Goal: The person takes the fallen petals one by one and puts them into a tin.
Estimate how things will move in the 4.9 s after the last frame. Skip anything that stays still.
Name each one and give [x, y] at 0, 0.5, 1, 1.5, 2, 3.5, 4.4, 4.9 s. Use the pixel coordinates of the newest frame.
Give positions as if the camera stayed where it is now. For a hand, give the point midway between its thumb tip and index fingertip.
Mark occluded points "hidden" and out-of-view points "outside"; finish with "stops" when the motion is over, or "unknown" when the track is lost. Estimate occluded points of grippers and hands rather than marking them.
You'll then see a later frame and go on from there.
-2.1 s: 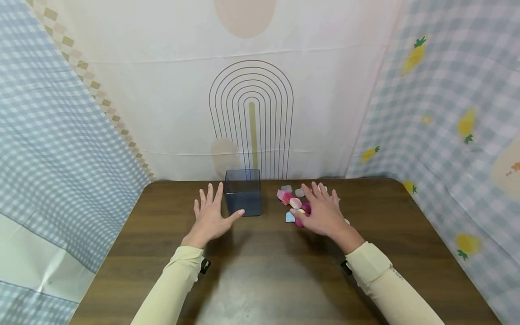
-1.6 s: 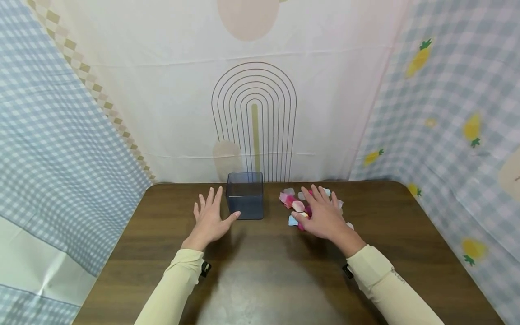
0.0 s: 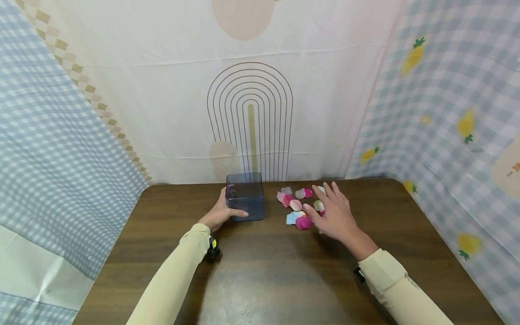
right hand: [311, 196] [312, 202] [305, 213] [302, 220] [303, 222] [306, 224] [305, 225] [302, 215]

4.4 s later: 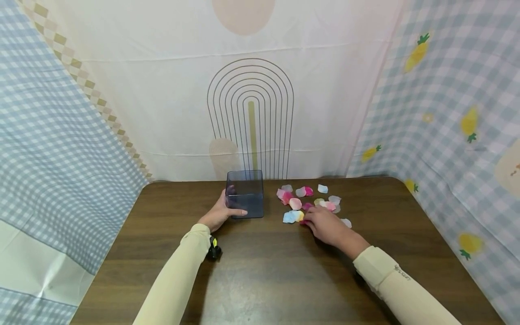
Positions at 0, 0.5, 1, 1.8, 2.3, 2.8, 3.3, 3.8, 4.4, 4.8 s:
magenta petal: [304, 217] [302, 212] [289, 197] [272, 188] [261, 182] [244, 178] [242, 184] [241, 186] stops
right hand: [305, 224] [303, 213] [293, 201] [275, 190] [264, 183] [247, 179] [245, 185] stops

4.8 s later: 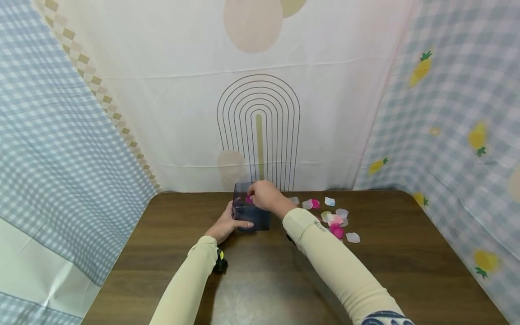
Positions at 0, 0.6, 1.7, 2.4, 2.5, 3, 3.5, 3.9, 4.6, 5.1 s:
magenta petal: [249, 200] [256, 219] stops
magenta petal: [319, 238] [319, 238] [319, 238] [319, 238] [319, 238] [319, 238] [318, 235] [314, 232] [301, 212] [287, 201]
right hand: [251, 197] [251, 196] [294, 197] [324, 214] [326, 215] [326, 232] [317, 237] [314, 234] [302, 216] [286, 204]

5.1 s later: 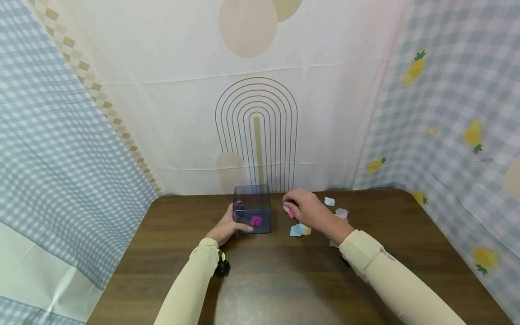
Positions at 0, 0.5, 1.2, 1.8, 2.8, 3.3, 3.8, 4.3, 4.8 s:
magenta petal: [286, 201] [260, 194] [247, 199] [246, 207] [250, 221] stops
light blue petal: [295, 231] [295, 231] [295, 231] [295, 231] [295, 231] [295, 231] [295, 231] [292, 229] [287, 222]
right hand: [285, 204] [259, 197] [247, 200] [247, 205] [273, 193] [302, 211] [295, 229] [296, 230] [288, 224]

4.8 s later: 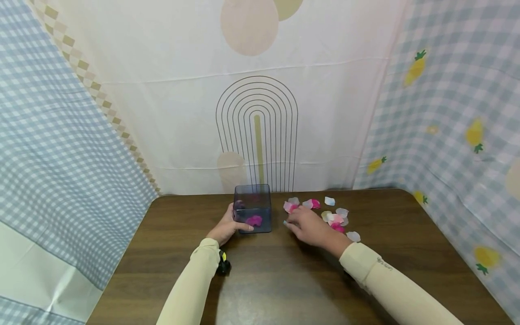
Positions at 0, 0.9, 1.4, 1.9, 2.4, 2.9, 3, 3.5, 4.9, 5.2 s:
light blue petal: [287, 224] [281, 195] [268, 192] [251, 189] [248, 194] [249, 201] [247, 214] stops
right hand: [289, 226] [283, 197] [270, 193] [253, 191] [248, 196] [250, 200] [250, 201] [249, 199] [301, 232] [300, 233]

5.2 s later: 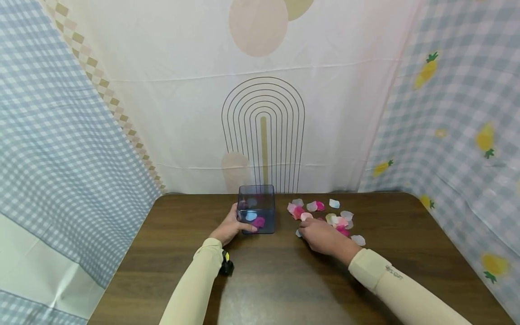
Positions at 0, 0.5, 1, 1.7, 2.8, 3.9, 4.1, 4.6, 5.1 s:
pale blue petal: [299, 233] [298, 230] [284, 194] [262, 192] [252, 200] [257, 214] stops
right hand: [304, 235] [303, 230] [286, 197] [265, 193] [256, 198] [267, 193] [289, 201] [308, 228] [313, 238]

